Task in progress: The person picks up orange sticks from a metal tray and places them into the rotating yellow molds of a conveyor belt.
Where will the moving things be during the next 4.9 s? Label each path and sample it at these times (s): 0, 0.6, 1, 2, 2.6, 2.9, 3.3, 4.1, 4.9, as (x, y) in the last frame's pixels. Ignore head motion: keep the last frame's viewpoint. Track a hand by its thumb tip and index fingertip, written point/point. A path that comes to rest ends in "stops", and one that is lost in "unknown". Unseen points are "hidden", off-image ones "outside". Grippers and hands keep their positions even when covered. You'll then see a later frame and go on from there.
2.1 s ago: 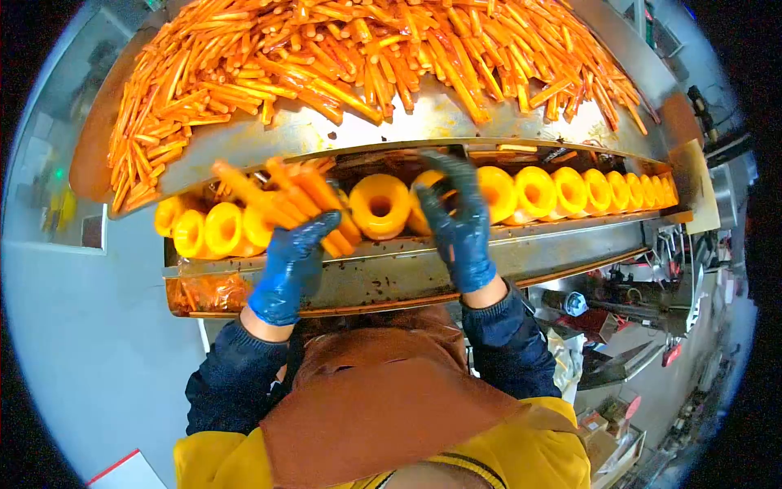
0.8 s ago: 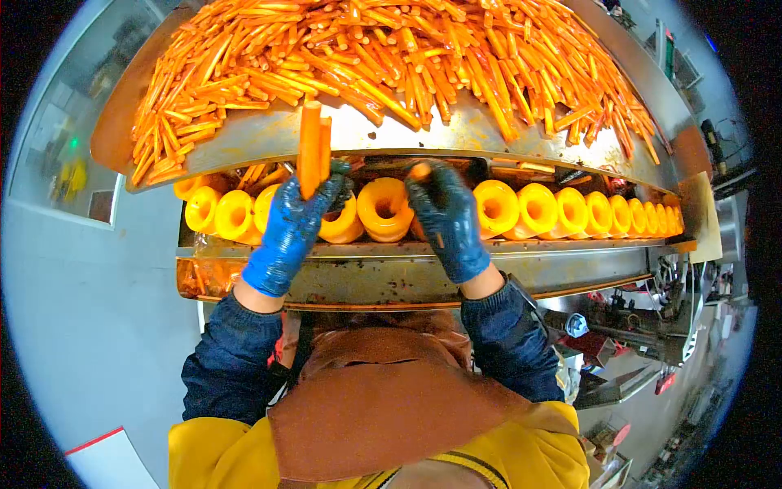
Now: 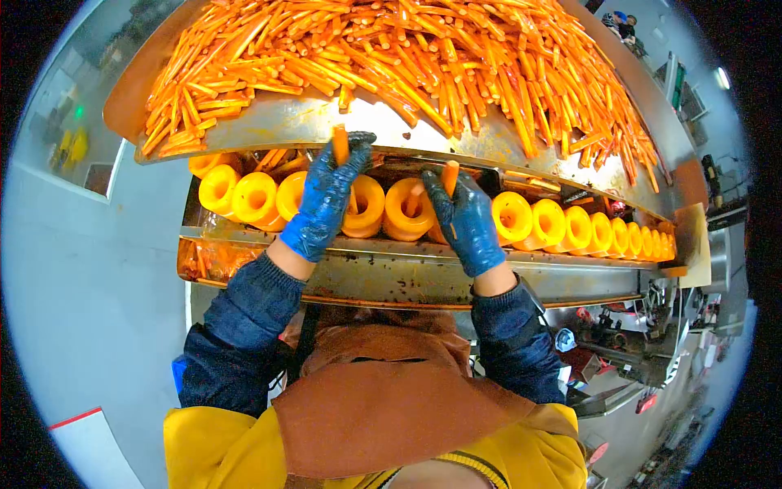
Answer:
bunch of orange sticks: hidden hidden hidden (437, 154) (400, 159) (390, 163) (321, 165) hidden hidden
small bunch of orange sticks: hidden hidden hidden hidden hidden hidden hidden (404, 104) (344, 153)
left hand: (364, 155)/(367, 146) (280, 123)/(283, 108) (281, 118)/(277, 111) stops
right hand: (435, 180)/(440, 182) (355, 174)/(364, 166) (380, 107)/(391, 90) (393, 160)/(398, 141) (370, 176)/(374, 169) (359, 182)/(364, 178) (294, 185)/(309, 182) (385, 100)/(403, 98) (307, 171)/(312, 155)

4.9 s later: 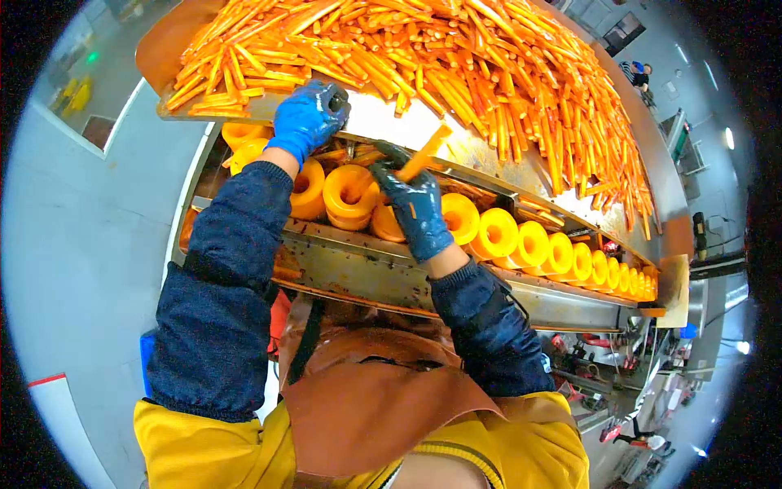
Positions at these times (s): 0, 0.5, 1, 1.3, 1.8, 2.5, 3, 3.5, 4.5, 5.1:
bunch of orange sticks: hidden hidden (439, 101) (523, 126) (466, 195) (478, 201) (496, 216) (440, 182) hidden hidden
small bunch of orange sticks: hidden hidden hidden hidden (477, 143) (477, 143) (477, 143) (477, 143) (438, 195) hidden
right hand: (380, 167)/(382, 152) (385, 165)/(391, 153) (442, 114)/(447, 99) (509, 113)/(514, 112) (450, 192)/(453, 191) (459, 203)/(459, 199) (486, 204)/(477, 199) (414, 184)/(422, 189) (442, 181)/(445, 154) (409, 123)/(426, 117)

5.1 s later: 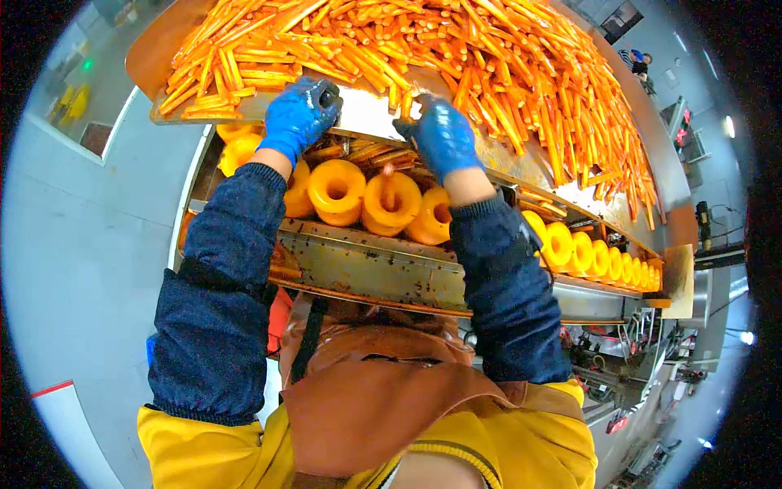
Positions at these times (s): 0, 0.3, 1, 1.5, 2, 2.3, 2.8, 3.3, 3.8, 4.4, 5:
bunch of orange sticks: hidden hidden (479, 107) (518, 140) (559, 121) (565, 178) (461, 199) (458, 170) (454, 171) hidden hidden
bunch of orange sticks: hidden hidden hidden hidden hidden hidden hidden hidden hidden (523, 139) (484, 161)
left hand: (339, 100)/(331, 92) (339, 100)/(332, 93) (339, 83)/(337, 38) (459, 129)/(480, 105) (371, 104)/(368, 97) (372, 102)/(365, 95) stops
right hand: (402, 117)/(420, 109) (404, 125)/(409, 120) (481, 121)/(486, 101) (534, 156)/(530, 131) (555, 132)/(563, 125) (554, 194)/(552, 174) (482, 210)/(477, 183) (463, 182)/(455, 159) (441, 186)/(443, 162) (533, 146)/(537, 141) (475, 160)/(474, 152)

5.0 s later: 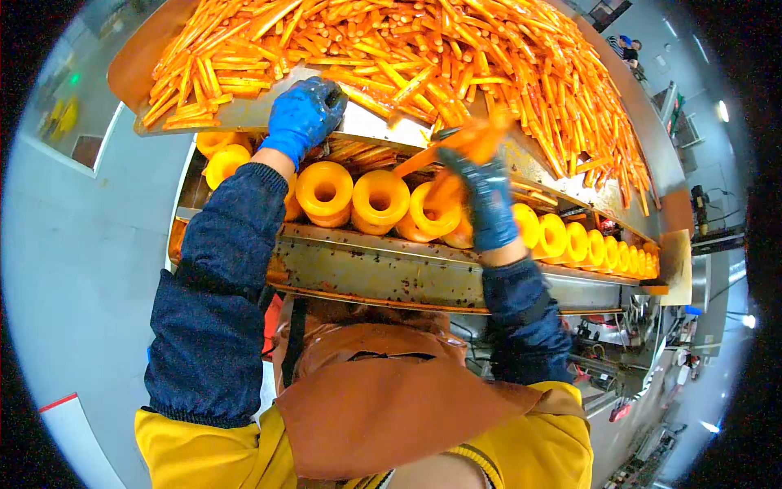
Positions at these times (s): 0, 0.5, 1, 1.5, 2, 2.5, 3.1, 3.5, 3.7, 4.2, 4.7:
bunch of orange sticks: (458, 153) (387, 161) (339, 158) hidden hidden hidden hidden hidden hidden hidden hidden
bunch of orange sticks: hidden hidden hidden hidden (453, 106) (447, 107) (545, 130) (428, 178) (451, 173) (382, 152) (381, 177)
bunch of long orange sticks: hidden hidden hidden hidden hidden (382, 97) (342, 83) (299, 169) (269, 209) (266, 254) (235, 276)
left hand: (342, 96)/(335, 95) (343, 99)/(334, 94) (294, 72)/(296, 67) (265, 117)/(274, 106) (359, 88)/(398, 63) (368, 112)/(378, 87) (358, 69)/(367, 69) (296, 168)/(313, 149) (276, 203)/(283, 190) (269, 251)/(276, 238) (237, 274)/(244, 261)
right hand: (448, 153)/(448, 145) (371, 166)/(371, 152) (326, 173)/(325, 157) (311, 171)/(321, 147) (470, 143)/(469, 127) (467, 114)/(461, 100) (534, 114)/(539, 110) (426, 167)/(423, 160) (427, 161)/(427, 154) (362, 154)/(365, 151) (374, 191)/(384, 185)

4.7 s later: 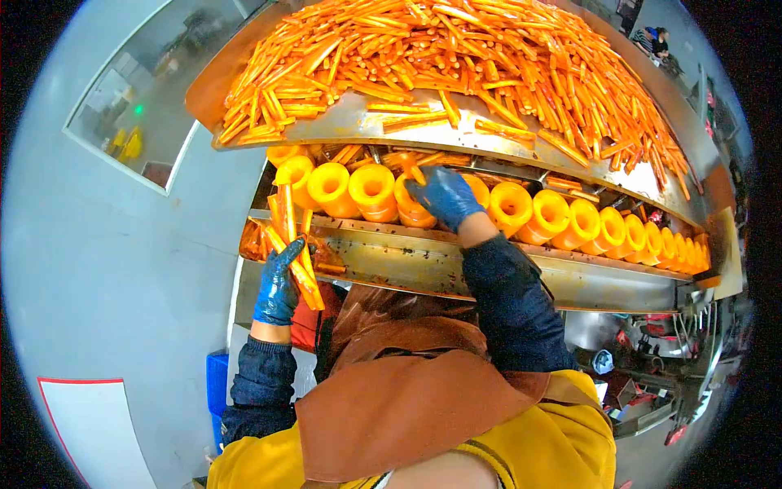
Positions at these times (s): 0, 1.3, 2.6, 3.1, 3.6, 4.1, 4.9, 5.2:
bunch of long orange sticks: (293, 248) (314, 239) (336, 187) (325, 162) (312, 160) (312, 162) hidden hidden
small bunch of orange sticks: (413, 120) (413, 120) (413, 120) (413, 120) (413, 120) (413, 120) (422, 113) (408, 100)
left hand: (295, 245)/(302, 238) (314, 217)/(317, 208) (336, 164)/(344, 158) (327, 150)/(315, 136) (316, 141)/(310, 125) (328, 148)/(327, 135) (424, 114)/(420, 92) (414, 119)/(409, 106)
right hand: (407, 179)/(418, 178) (336, 162)/(343, 145) (510, 278)/(508, 273) stops

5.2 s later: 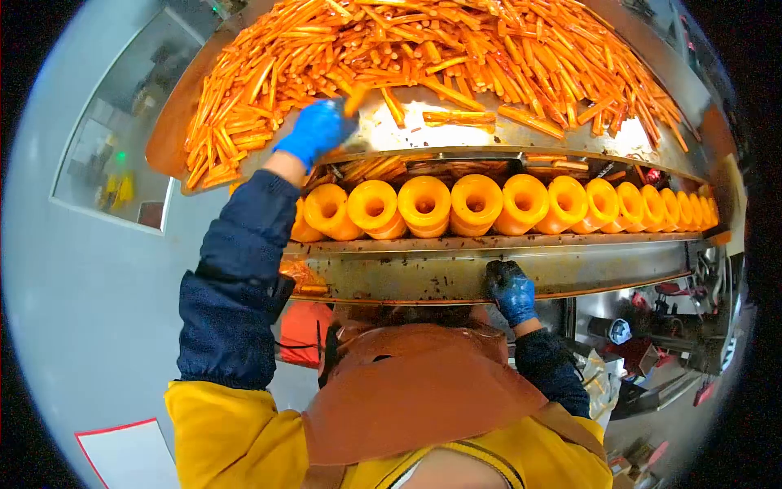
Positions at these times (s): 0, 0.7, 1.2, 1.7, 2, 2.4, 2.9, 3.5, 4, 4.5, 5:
small bunch of orange sticks: (348, 108) (261, 191) hidden hidden hidden hidden hidden hidden hidden hidden hidden
small bunch of orange sticks: (459, 119) (459, 119) (459, 119) (483, 115) (473, 124) (272, 151) (306, 184) (294, 197) hidden hidden hidden
small bunch of orange sticks: hidden hidden hidden hidden hidden (317, 106) (317, 106) (317, 106) (320, 106) (367, 109) (293, 170)
orange stick: hidden hidden hidden hidden hidden (381, 91) (381, 91) (381, 91) (381, 91) (402, 118) (387, 125)
left hand: (352, 131)/(347, 116) (281, 192)/(281, 183) (402, 105)/(378, 92) (460, 114)/(461, 83) (451, 124)/(453, 103) (293, 153)/(296, 152) (329, 187)/(334, 181) (280, 210)/(282, 186) (316, 135)/(329, 103) (365, 113)/(374, 96) (281, 128)/(279, 112)

